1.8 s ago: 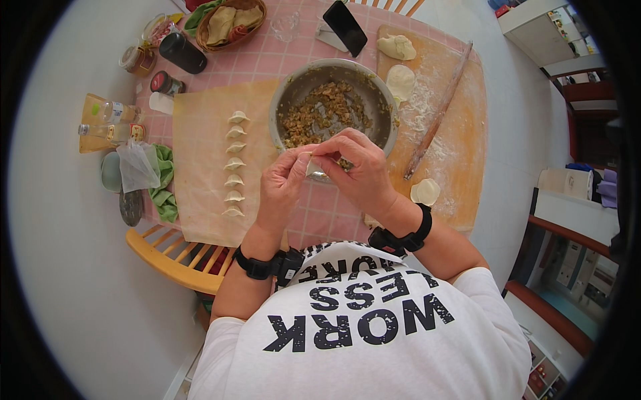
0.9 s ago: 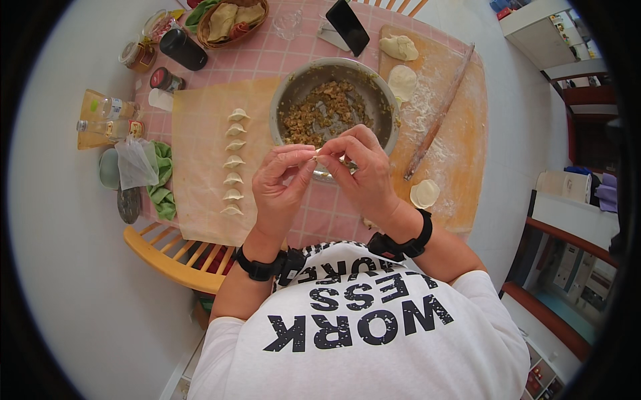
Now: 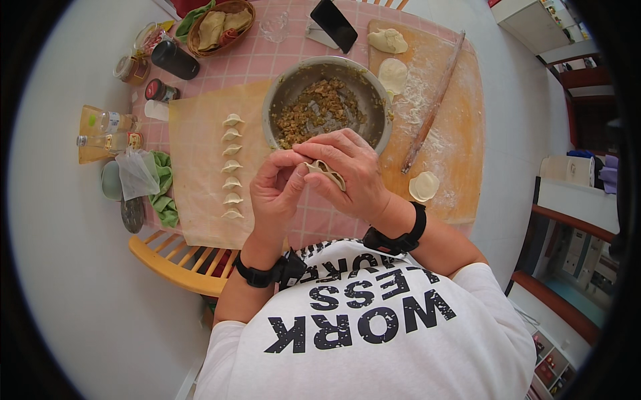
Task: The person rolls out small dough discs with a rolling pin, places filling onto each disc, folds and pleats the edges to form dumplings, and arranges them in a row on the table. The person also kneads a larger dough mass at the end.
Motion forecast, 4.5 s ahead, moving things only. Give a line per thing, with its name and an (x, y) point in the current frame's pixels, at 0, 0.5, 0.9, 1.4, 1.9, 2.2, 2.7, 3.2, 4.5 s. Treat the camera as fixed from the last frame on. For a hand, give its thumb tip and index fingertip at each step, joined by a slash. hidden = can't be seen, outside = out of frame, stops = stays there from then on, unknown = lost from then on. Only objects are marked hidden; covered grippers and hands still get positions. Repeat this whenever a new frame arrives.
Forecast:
dumpling: (325, 173) (313, 169) (328, 168) (332, 171) (332, 177) (332, 179) (327, 183) (319, 189) (249, 199)
left hand: (303, 170)/(302, 162) (305, 172)/(301, 162) (318, 183)/(310, 166) (315, 181)/(313, 172) (315, 185)/(313, 174) (316, 186)/(313, 179) (317, 191)/(308, 177) (313, 166)/(331, 150) (259, 202)/(252, 186)
right hand: (304, 177)/(304, 147) (311, 172)/(303, 148) (344, 148)/(310, 153) (350, 151)/(309, 150) (352, 156)/(306, 156) (348, 160)/(305, 158) (335, 167)/(305, 164) (321, 164)/(300, 181) (309, 187)/(298, 153)

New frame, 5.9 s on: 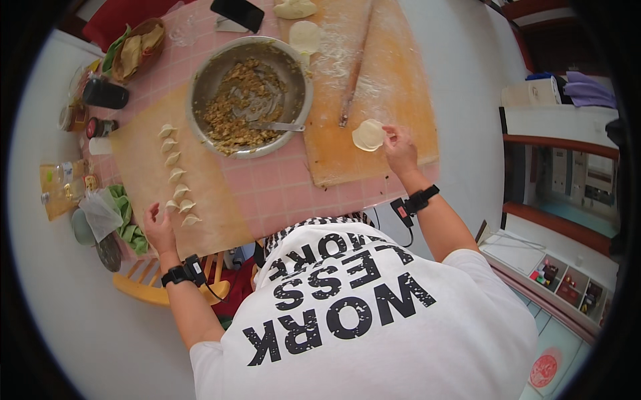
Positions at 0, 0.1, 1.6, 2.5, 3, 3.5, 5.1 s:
round dumpling wrapper: (369, 135) (368, 135) (211, 167) (203, 167) (199, 170) (200, 164) (217, 135)
flat metal filling spatula: (275, 126) (275, 126) (268, 118) (258, 108) (263, 126) (260, 125) (226, 132)
left hand: (165, 209)/(158, 203) (157, 206)/(150, 201) (203, 166)/(205, 156) (195, 167)/(198, 158) (191, 169)/(195, 158) (189, 164)/(192, 153) (192, 144)/(209, 125)
right hand: (386, 135)/(384, 127) (382, 131)/(384, 124) (278, 119)/(285, 115) (274, 103)/(268, 102) (282, 120)/(279, 122) (272, 121)/(268, 120) (273, 137)/(238, 131)

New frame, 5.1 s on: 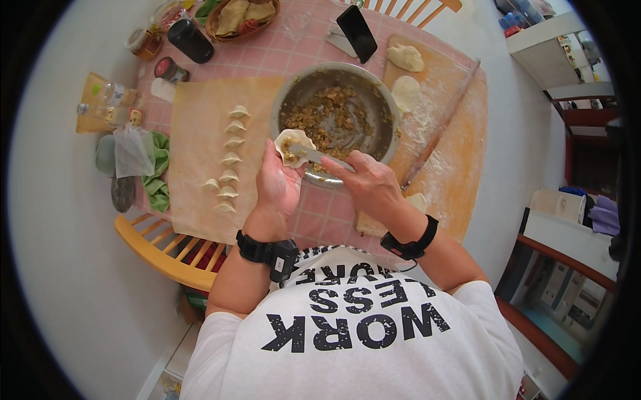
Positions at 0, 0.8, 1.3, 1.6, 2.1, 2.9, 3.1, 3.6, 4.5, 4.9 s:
round dumpling wrapper: (294, 147) (291, 146) (316, 158) (319, 162) (327, 167) (345, 174) (343, 182) (342, 177) (334, 185) (327, 192)
flat metal filling spatula: (314, 156) (343, 162) hidden hidden hidden hidden hidden hidden hidden (356, 162)
left hand: (267, 142)/(290, 132) (271, 145)/(288, 134) (308, 170)/(320, 146) (316, 175)/(326, 147) (328, 176)/(332, 149) (324, 177)/(324, 166) (327, 179)/(323, 170) (331, 190)/(323, 172) (326, 186)/(321, 178) (323, 169)/(338, 155)
right hand: (349, 177)/(324, 159) (363, 177)/(348, 164) (336, 174)/(332, 168) (328, 172)/(329, 166) (335, 170)/(338, 165) (320, 184)/(322, 149) (326, 179)/(325, 156) (358, 166)/(333, 159) (338, 173)/(322, 164) (332, 167)/(309, 181)

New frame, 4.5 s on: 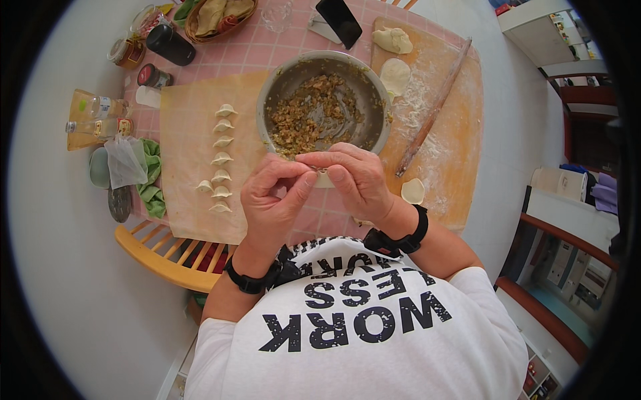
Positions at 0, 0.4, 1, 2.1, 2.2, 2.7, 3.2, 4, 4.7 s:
round dumpling wrapper: (324, 179) (317, 186) (313, 193) (206, 166) (208, 165) (202, 170) stops
round dumpling wrapper: (413, 191) (413, 191) (413, 191) (413, 191) (413, 191) (411, 189) (411, 183) (274, 175) (251, 165)
flat metal filling spatula: hidden (348, 152) (348, 152) (348, 152) (348, 152) (348, 152) (348, 152) (336, 147) (344, 146)
left hand: (314, 181)/(309, 173) (309, 164)/(325, 148) (304, 171)/(319, 160) (211, 169)/(208, 158) (210, 170)/(207, 159) (176, 167)/(165, 154) (302, 185)/(306, 174) (283, 175)/(279, 157) (248, 161)/(251, 146)
right hand: (324, 167)/(308, 159) (319, 160)/(298, 177) (306, 173)/(296, 185) (378, 187)/(371, 171) (389, 188)/(383, 172) (423, 189)/(427, 182) (418, 179)/(418, 172) (350, 148)/(349, 144) (357, 146)/(351, 142)

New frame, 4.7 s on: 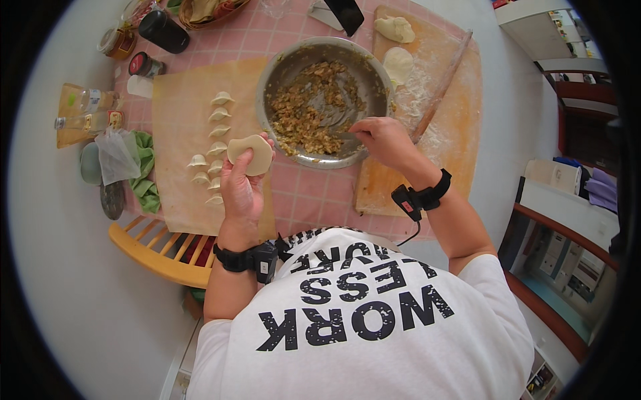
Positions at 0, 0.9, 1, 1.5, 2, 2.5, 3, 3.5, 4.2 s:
round dumpling wrapper: (250, 155) (256, 144) (259, 143) (287, 129) (280, 127) (278, 129) (299, 138) (308, 149) (321, 165)
flat metal filling spatula: (346, 135) (342, 146) (346, 139) (303, 132) (294, 135) (323, 146) hidden hidden (355, 154)
left hand: (248, 150)/(250, 135) (262, 147)/(255, 130) (266, 150)/(257, 129) (282, 143)/(282, 113) (261, 134)/(275, 115) (253, 130)/(277, 117) (281, 137)/(299, 124) (303, 152)/(309, 132) (307, 164)/(299, 154)
right hand: (359, 135)/(353, 130) (358, 143)/(351, 143) (359, 139)/(351, 137) (341, 153)/(320, 134) (338, 155)/(312, 138) (337, 158)/(327, 146) (312, 150)/(312, 143) (312, 148)/(317, 133) (304, 163)/(297, 141)

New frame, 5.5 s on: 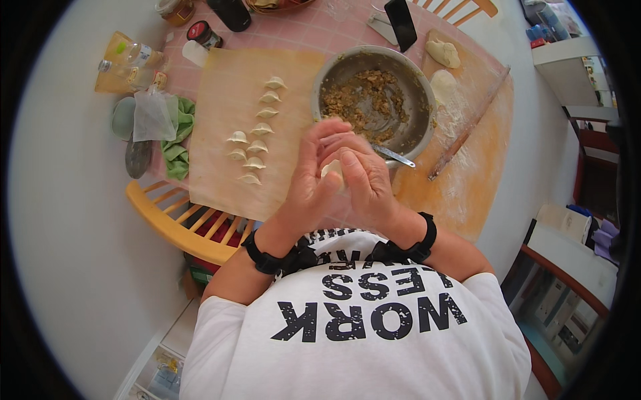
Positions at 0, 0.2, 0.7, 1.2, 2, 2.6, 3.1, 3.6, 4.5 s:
round dumpling wrapper: (332, 170) (314, 169) (241, 116) (243, 121) hidden hidden hidden hidden hidden
left hand: (332, 158)/(342, 132) (328, 176)/(328, 139) (244, 120)/(244, 109) (238, 120)/(242, 113) (288, 183)/(281, 163) (454, 229)/(453, 227) (453, 230)/(450, 228) (459, 223)/(457, 221) (484, 224)/(481, 225)
right hand: (342, 155)/(323, 170) (324, 162)/(305, 140) (384, 179)/(382, 159) (374, 207)/(371, 196) (436, 247)/(433, 242) (485, 265)/(484, 262) (523, 239)/(521, 237) (531, 185)/(528, 183) (428, 67)/(412, 52)

